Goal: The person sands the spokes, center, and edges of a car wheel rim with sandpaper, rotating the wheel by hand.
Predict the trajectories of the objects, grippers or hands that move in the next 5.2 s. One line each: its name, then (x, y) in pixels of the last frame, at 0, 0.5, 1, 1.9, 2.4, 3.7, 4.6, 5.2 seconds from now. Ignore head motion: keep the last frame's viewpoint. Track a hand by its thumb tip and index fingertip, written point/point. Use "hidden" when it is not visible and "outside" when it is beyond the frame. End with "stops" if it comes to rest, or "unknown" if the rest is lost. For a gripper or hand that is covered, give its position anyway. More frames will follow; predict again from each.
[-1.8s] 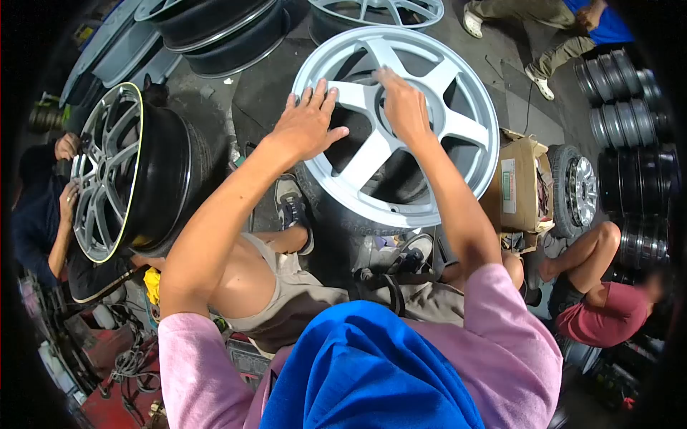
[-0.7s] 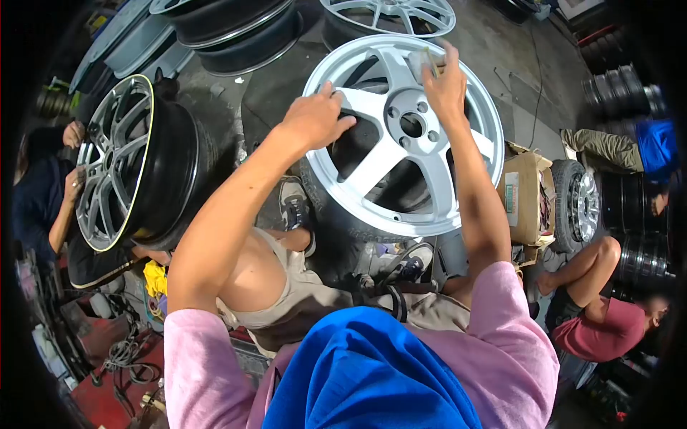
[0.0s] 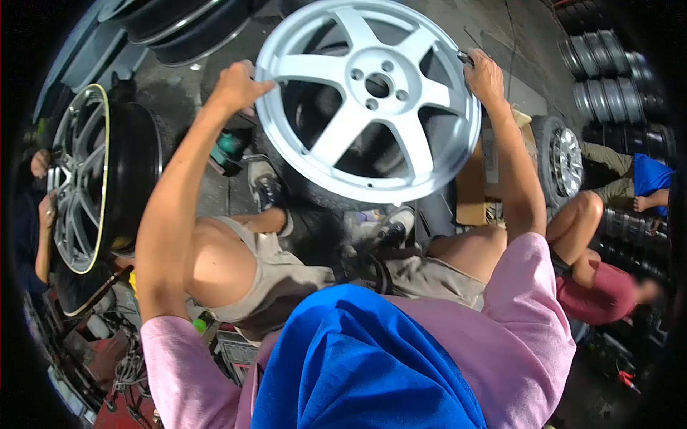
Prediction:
piece of sandpaper: (465, 58) (432, 181) (365, 186) (311, 151) (325, 181) (333, 187) (444, 189) (469, 159)
left hand: (274, 83)/(255, 80) (273, 80)/(253, 73) (274, 81)/(256, 70) (273, 84)/(256, 73) (265, 78)/(254, 89) (264, 82)/(252, 89) (371, 196)/(361, 183) (360, 226)/(347, 205)
right hand: (471, 66)/(469, 56) (443, 194)/(431, 185) (370, 190)/(360, 184) (304, 169)/(306, 157) (329, 191)/(321, 177) (341, 202)/(332, 192) (441, 197)/(445, 190) (467, 168)/(460, 159)

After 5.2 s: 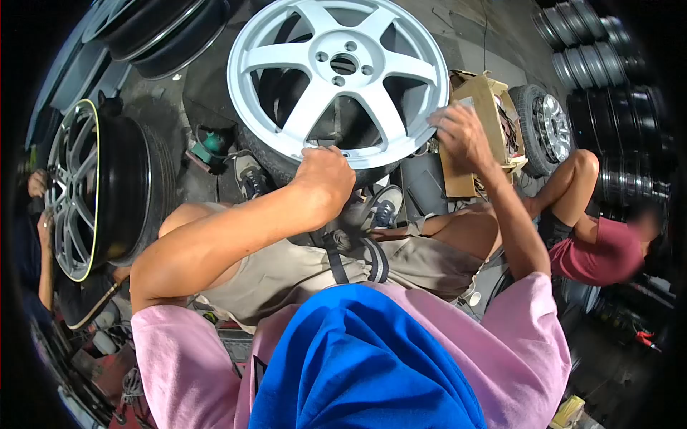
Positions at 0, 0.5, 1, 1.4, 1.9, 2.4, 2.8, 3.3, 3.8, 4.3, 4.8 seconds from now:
piece of sandpaper: (440, 118) (435, 108) (431, 122) (401, 144) (401, 137) (412, 131) (453, 88) (427, 33) (274, 6) outside (439, 43)
left hand: (337, 193)/(322, 174) (367, 236)/(351, 223) (343, 223)/(330, 215) (309, 108)/(284, 110) (292, 97)/(274, 96) (295, 98)/(277, 98) (299, 102)/(285, 100) (297, 113)/(282, 109) (298, 133)/(288, 120) (280, 133)/(270, 123) (295, 116)/(282, 108)
right hand: (440, 128)/(432, 119) (438, 113)/(434, 110) (436, 119)/(431, 113) (411, 150)/(402, 143) (413, 148)/(401, 141) (420, 140)/(410, 135) (453, 88)/(454, 83) (426, 38)/(429, 36) (276, 14)/(267, 9) outside (439, 39)/(433, 35)

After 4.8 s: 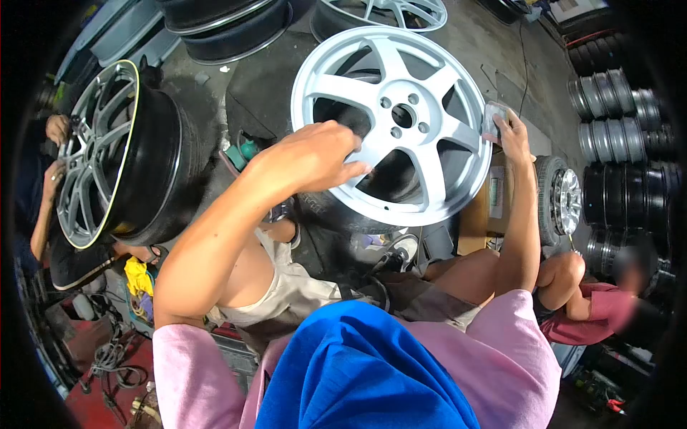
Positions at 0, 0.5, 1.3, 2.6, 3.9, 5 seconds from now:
pale gray six-spoke wheel rim: (395, 124) (397, 123) (389, 123) (418, 142) (413, 145) (420, 141)
piece of sandpaper: (493, 118) (500, 143) (492, 155) (472, 175) (413, 170) (439, 152)
left hand: (364, 170)/(348, 154) (420, 168)/(398, 147) (323, 54)/(304, 47) (482, 117)/(469, 99) (463, 109)/(448, 91) (465, 101)/(443, 83)
right hand: (495, 115)/(489, 108) (501, 148)/(507, 142) (497, 147)/(492, 146) (472, 179)/(471, 169) (411, 174)/(406, 169) (425, 157)/(429, 143)

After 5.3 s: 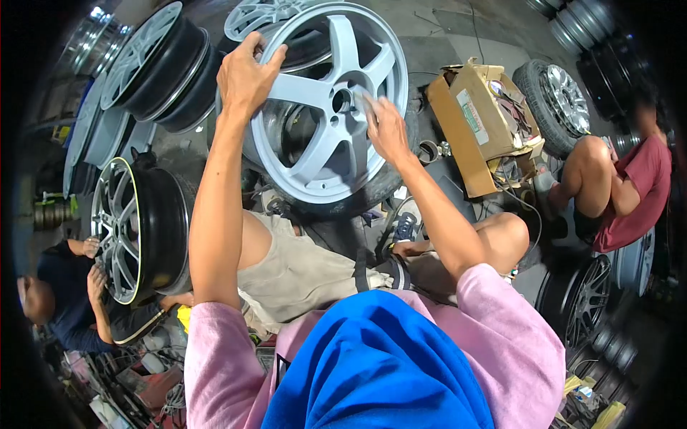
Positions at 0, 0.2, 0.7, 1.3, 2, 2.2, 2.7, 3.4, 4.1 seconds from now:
pale gray six-spoke wheel rim: (322, 103) (322, 98) (311, 98) (306, 110) (319, 112) (295, 123) (309, 113) stops
piece of sandpaper: (362, 100) (331, 93) (334, 75) (360, 98) (374, 168) (358, 194) (366, 115) (342, 139) (338, 150)
left hand: (285, 49)/(262, 48) (268, 49)/(246, 52) (256, 47)/(237, 53) (279, 49)/(263, 53) (283, 144)/(265, 151) (283, 90)/(265, 88) (296, 56)/(298, 35) stops
right hand: (364, 114)/(360, 99) (332, 104)/(324, 87) (349, 92)/(329, 79) (372, 89)/(356, 89) (372, 154)/(368, 158) (356, 166)/(349, 172) (375, 127)/(373, 116) (344, 138)/(340, 125) (347, 165)/(336, 146)

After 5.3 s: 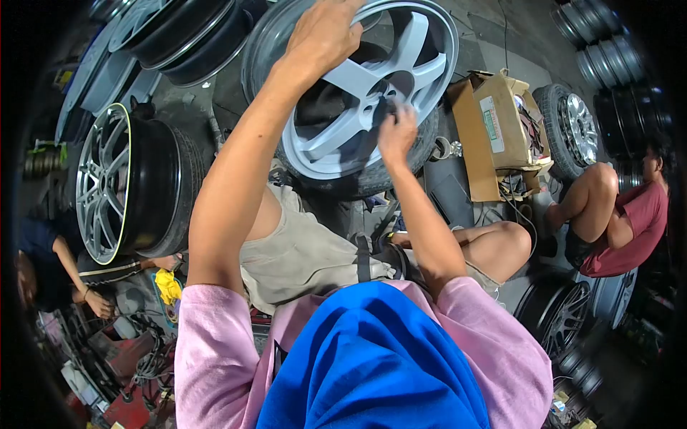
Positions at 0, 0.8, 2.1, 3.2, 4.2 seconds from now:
left hand: (349, 23)/(356, 2) (352, 24)/(353, 3) (358, 21)/outside (325, 6)/outside (356, 11)/outside
right hand: (390, 115)/(393, 98) (384, 114)/(382, 102) (391, 93)/(389, 92) (378, 118)/(383, 117) (404, 123)/(397, 115)

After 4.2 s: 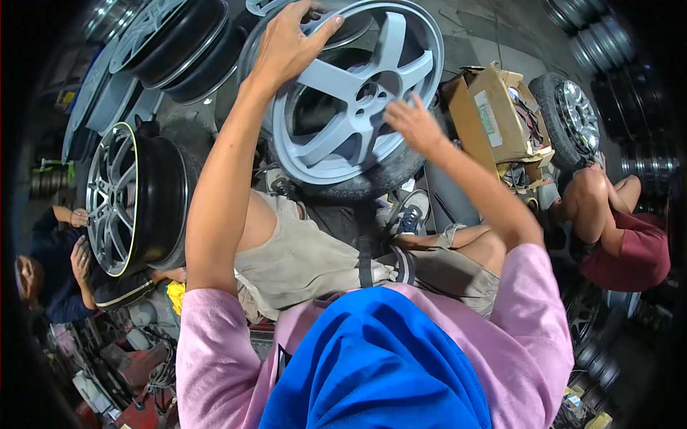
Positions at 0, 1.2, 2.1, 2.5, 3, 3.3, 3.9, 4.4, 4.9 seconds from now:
piece of sandpaper: (393, 107) (354, 168) (370, 99) (404, 89) (392, 101) (379, 102) (387, 64) (401, 24) (392, 38)
left hand: (334, 20)/(320, 11) (289, 119)/(272, 123) (326, 52)/(317, 19) (374, 87)/(366, 64) (355, 87)/(356, 67) (358, 80)/(356, 67) (331, 31)/(330, 18) (329, 38)/(327, 12) (328, 42)/(326, 16)
right hand: (398, 124)/(390, 117) (355, 157)/(348, 154) (362, 103)/(355, 97) (412, 112)/(401, 100) (398, 102)/(386, 100) (369, 114)/(368, 102) (403, 80)/(388, 65) (411, 48)/(395, 31) (400, 57)/(391, 46)

